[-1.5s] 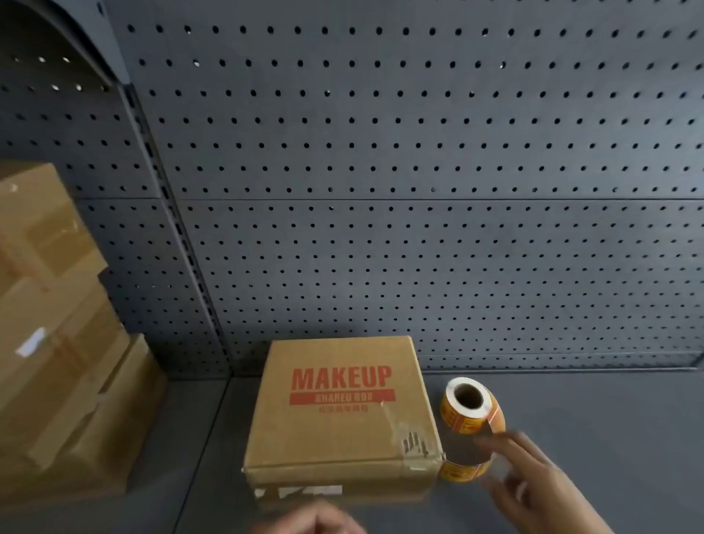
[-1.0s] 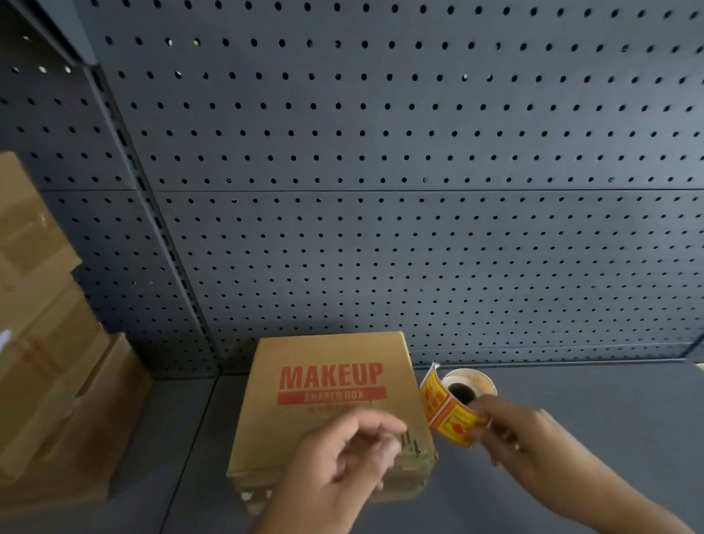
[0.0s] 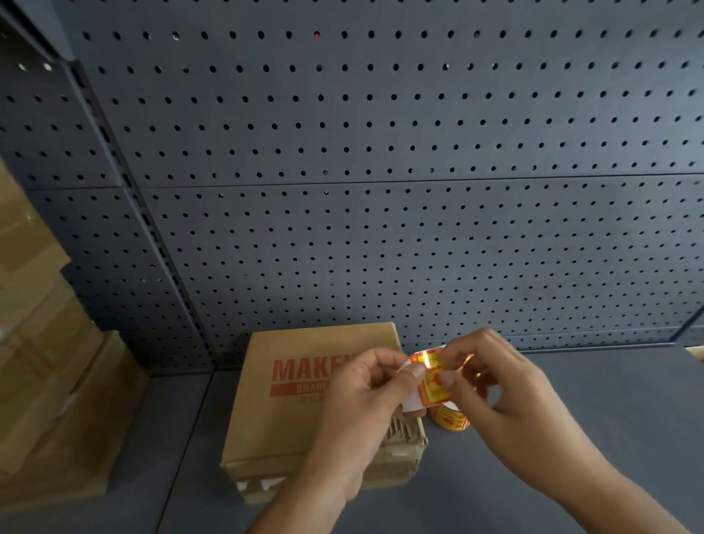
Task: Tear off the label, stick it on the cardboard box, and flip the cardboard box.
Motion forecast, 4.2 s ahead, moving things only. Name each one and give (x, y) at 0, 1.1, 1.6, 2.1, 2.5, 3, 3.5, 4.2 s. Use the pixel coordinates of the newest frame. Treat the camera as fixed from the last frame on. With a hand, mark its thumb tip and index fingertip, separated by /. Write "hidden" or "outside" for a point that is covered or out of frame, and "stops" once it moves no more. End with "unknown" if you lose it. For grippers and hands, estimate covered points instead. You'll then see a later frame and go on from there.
yellow and red fragile sticker: (431, 374) (491, 349) (430, 363) (329, 381) (283, 358) (254, 345) (256, 348) (267, 347)
left hand: (420, 368)/(419, 371) (412, 382)/(420, 380) (414, 369)/(428, 384) (326, 371)/(336, 375) (278, 349)/(282, 348) (257, 338)/(241, 326) (260, 340)/(246, 326) (253, 332)/(260, 331)
right hand: (442, 376)/(439, 370) (515, 341)/(514, 356) (459, 361)/(458, 372) (343, 405)/(343, 385) (306, 355)/(299, 354) (273, 338)/(269, 342) (276, 341)/(272, 342) (267, 338)/(289, 335)

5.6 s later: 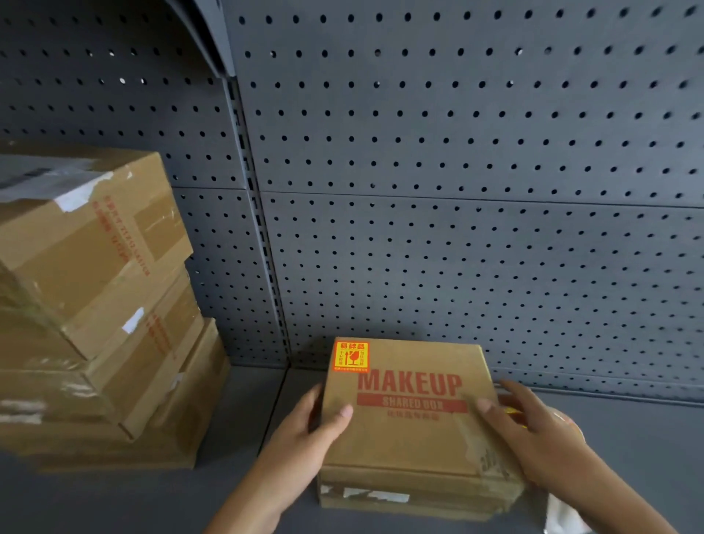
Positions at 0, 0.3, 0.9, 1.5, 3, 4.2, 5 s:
cardboard box with red MAKEUP print: (416, 424) (415, 422) (407, 417) (404, 419) (422, 429) (422, 428) (407, 435)
left hand: (351, 396)/(351, 383) (353, 415)/(346, 380) (337, 463)/(319, 396) (381, 529)/(370, 468) (398, 527)/(358, 429) (306, 427)/(317, 406) (328, 409)/(336, 397)
right hand: (474, 397)/(487, 379) (476, 413)/(482, 392) (495, 483)/(495, 437) (510, 363)/(479, 350) (473, 328)/(442, 329) (515, 467)/(525, 400) (490, 408)/(474, 405)

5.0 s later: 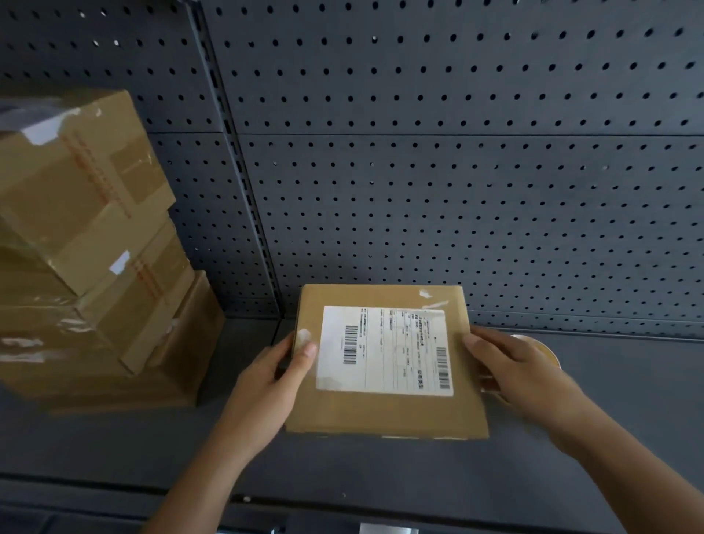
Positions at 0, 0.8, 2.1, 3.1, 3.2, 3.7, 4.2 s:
roll of yellow fragile labels: (537, 352) (537, 352) (503, 385) (533, 383) (530, 389) (500, 353) (500, 353)
yellow and red fragile sticker: hidden hidden (489, 373) (502, 375) (516, 361) (567, 318) (452, 348)
left hand: (313, 341)/(321, 332) (312, 330)/(294, 302) (490, 367)/(493, 354) (488, 373)/(487, 377) (488, 378)/(488, 384) (534, 412)/(533, 411) (427, 325)/(465, 348)
right hand: (466, 337)/(452, 336) (563, 355)/(569, 326) (510, 356)/(488, 350) (523, 364)/(510, 373) (540, 357)/(528, 370) (609, 314)/(597, 325) (489, 368)/(472, 352)

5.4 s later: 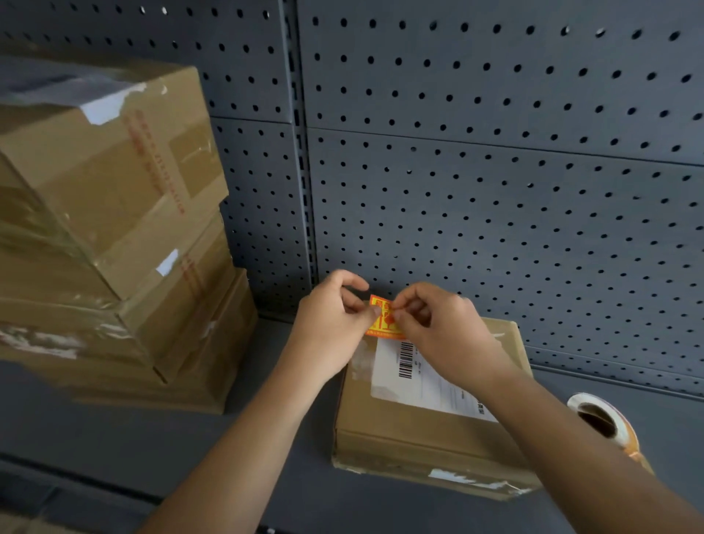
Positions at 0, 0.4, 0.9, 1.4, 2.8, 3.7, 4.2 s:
cardboard box with red MAKEUP print: (429, 402) (429, 402) (429, 402) (429, 402) (437, 397) (597, 391) outside
yellow and red fragile sticker: (385, 318) (381, 323) (375, 324) (382, 323) outside stops
left hand: (379, 305)/(371, 286) (370, 308)/(365, 287) (368, 309)/(361, 288) (375, 296)/(371, 304) (367, 348)/(378, 356) (490, 383)/(492, 306) outside
right hand: (400, 311)/(394, 311) (394, 310)/(386, 308) (388, 314)/(387, 307) (389, 307)/(405, 315) (507, 390)/(534, 354) (685, 458)/(694, 376) outside

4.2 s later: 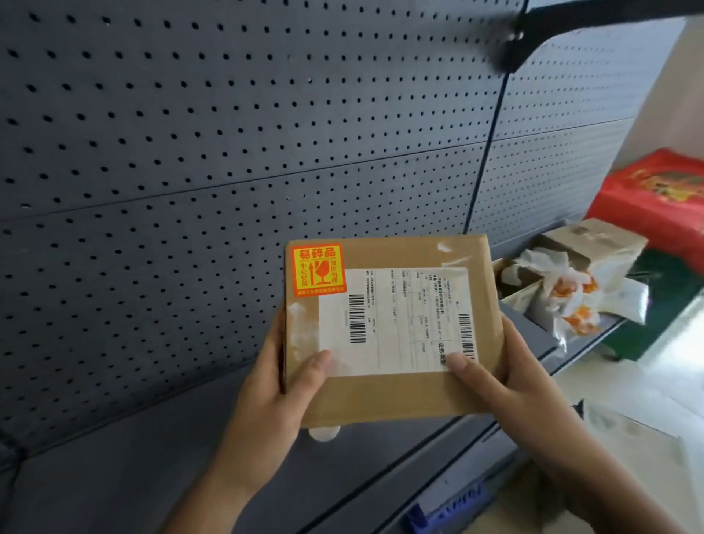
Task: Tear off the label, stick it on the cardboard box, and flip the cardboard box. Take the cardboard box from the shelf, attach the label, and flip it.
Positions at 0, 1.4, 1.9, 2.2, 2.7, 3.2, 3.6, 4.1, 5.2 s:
cardboard box with red MAKEUP print: (393, 330) (471, 272) (444, 280) (435, 279) stops
left hand: (329, 354)/(322, 303) (468, 274)/(441, 237) (462, 304)/(423, 270) (455, 301)/(418, 269) (445, 307)/(409, 273) (453, 304)/(413, 280) (454, 313)/(412, 297) (400, 369)/(355, 365) unknown
right hand: (450, 360)/(465, 300) (524, 267)/(524, 233) (506, 287)/(498, 252) (493, 288)/(489, 255) (487, 287)/(489, 258) (509, 286)/(502, 269) (506, 306)/(485, 285) (428, 340)/(391, 317) outside

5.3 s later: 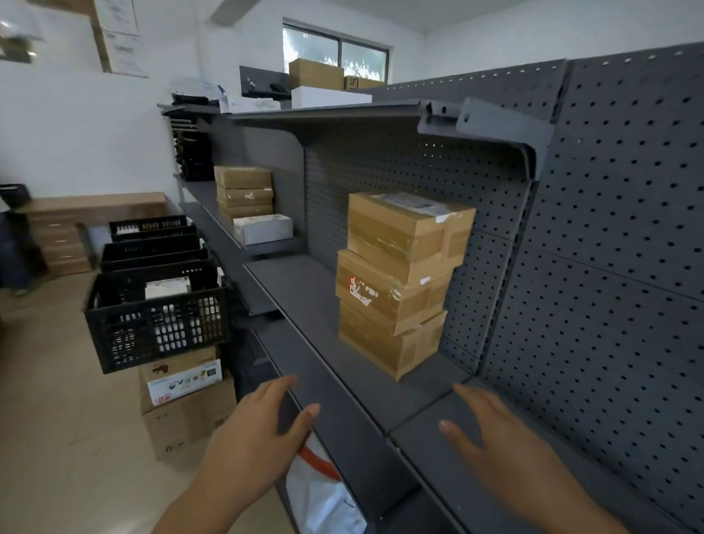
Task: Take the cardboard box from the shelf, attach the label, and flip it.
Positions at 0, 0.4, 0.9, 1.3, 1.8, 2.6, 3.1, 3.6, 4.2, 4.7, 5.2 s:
roll of yellow fragile labels: outside outside outside outside outside outside outside outside outside outside (664, 509)
taped cardboard box with white shipping label: (409, 233) (409, 233) (409, 233) (397, 230) (432, 240) (550, 361) (534, 395) (533, 387) (548, 368) stops
left hand: (317, 398)/(301, 366) (325, 316)/(318, 313) (328, 206)/(336, 221) (361, 176)/(377, 201) (386, 188)/(409, 200) (501, 328)/(514, 309) (486, 386)/(495, 367) (490, 398)/(492, 377) (513, 402)/(525, 385) (614, 462)/(625, 469) (643, 482)/(649, 459)
right hand: (442, 411)/(454, 371) (422, 324)/(439, 304) (443, 222)/(461, 235) (436, 203)/(435, 221) (483, 231)/(478, 248) (639, 403)/(627, 392) (602, 452)/(609, 434) (612, 465)/(623, 457) outside outside (691, 478)/(675, 465)

